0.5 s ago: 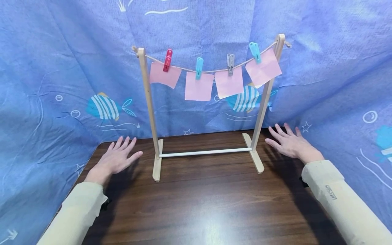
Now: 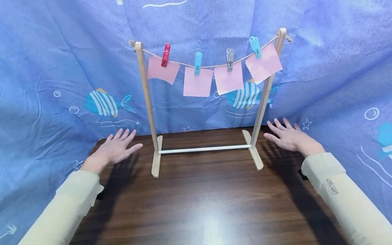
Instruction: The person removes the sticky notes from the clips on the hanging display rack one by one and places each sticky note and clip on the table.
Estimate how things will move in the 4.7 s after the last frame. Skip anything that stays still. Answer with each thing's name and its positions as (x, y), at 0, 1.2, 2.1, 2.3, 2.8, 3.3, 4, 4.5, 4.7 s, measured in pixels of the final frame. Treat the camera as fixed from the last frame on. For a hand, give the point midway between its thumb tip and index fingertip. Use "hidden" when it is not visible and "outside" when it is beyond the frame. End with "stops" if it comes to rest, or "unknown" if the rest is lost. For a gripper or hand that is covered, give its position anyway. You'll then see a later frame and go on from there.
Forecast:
pink sticky note: (164, 71) (164, 71) (164, 71) (164, 71) (164, 71) (164, 71) (158, 75) (157, 78) (156, 77)
left hand: (137, 139) (161, 116) (167, 91) (167, 86) (167, 86) (167, 84) (161, 81) (159, 85) (159, 85)
right hand: (268, 129) (244, 110) (188, 69) (181, 59) (172, 50) (170, 47) (165, 44) (160, 53) (159, 51)

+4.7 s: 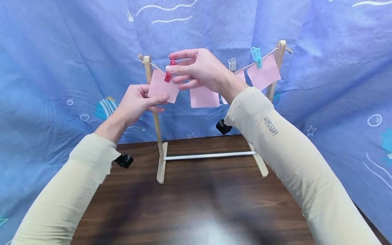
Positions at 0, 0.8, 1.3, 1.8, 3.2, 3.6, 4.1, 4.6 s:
pink sticky note: (164, 86) (162, 87) (162, 87) (162, 86) (162, 90) (162, 95) (168, 114) (174, 131)
red clothespin: (170, 71) (172, 73) (172, 73) (173, 72) (179, 64) (186, 60) (200, 90) (221, 119)
left hand: (166, 94) (163, 93) (163, 93) (162, 92) (160, 96) (161, 97) (164, 115) (168, 129)
right hand: (167, 62) (172, 67) (174, 66) (176, 63) (186, 56) (194, 55) (204, 86) (227, 115)

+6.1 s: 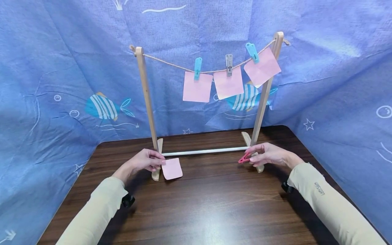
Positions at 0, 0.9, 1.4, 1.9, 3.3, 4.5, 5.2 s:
left hand: (163, 163) (163, 162) (163, 162) (162, 161) (163, 156) (183, 131) (184, 110)
right hand: (250, 158) (249, 159) (248, 160) (248, 159) (246, 151) (227, 133) (225, 113)

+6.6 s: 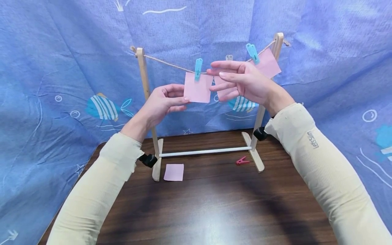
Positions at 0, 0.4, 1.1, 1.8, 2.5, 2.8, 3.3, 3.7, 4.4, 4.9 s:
pink sticky note: (198, 88) (197, 88) (197, 88) (195, 86) (191, 86) (191, 85) (190, 87) stops
left hand: (188, 93) (190, 93) (188, 92) (186, 91) (184, 88) (186, 89) (187, 89) (187, 90) (185, 88) (184, 86)
right hand: (216, 70) (214, 68) (208, 65) (204, 63) (198, 64) (202, 62) (203, 66) (202, 65) (204, 70) (203, 70)

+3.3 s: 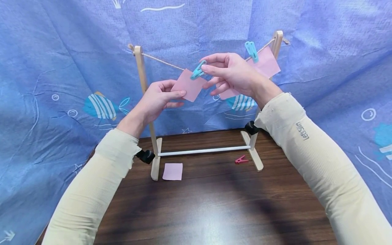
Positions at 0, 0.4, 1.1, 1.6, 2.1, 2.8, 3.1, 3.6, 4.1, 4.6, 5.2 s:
pink sticky note: (189, 86) (188, 86) (186, 86) (186, 84) (186, 84) (186, 83) (186, 80) (186, 84) (183, 106) (179, 140) (174, 161)
light blue clothespin: (198, 70) (198, 71) (199, 72) (200, 70) (199, 70) (200, 68) (202, 65) (210, 59) (224, 86) (236, 124) (242, 147)
left hand: (186, 88) (185, 89) (184, 87) (183, 85) (182, 85) (181, 84) (180, 82) (179, 85) (176, 103) (173, 137) (168, 158)
right hand: (202, 64) (201, 64) (203, 68) (202, 68) (203, 66) (204, 64) (207, 60) (219, 55) (233, 83) (244, 122) (248, 149)

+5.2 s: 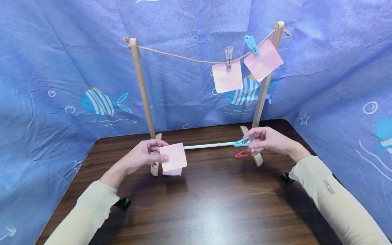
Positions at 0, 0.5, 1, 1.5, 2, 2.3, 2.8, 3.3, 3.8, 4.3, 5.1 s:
pink sticky note: (173, 157) (172, 173) (170, 184) (170, 188) stops
light blue clothespin: (242, 143) (244, 158) (244, 164) (244, 166) (245, 167) (245, 169) (245, 172) stops
left hand: (167, 154) (166, 171) (165, 183) (165, 184) (165, 182) (164, 179) (162, 177) (161, 173) (161, 170) (165, 163) (181, 139)
right hand: (248, 144) (250, 159) (249, 164) (249, 166) (250, 168) (250, 170) (250, 170) (249, 165) (250, 161) (250, 152) (245, 137)

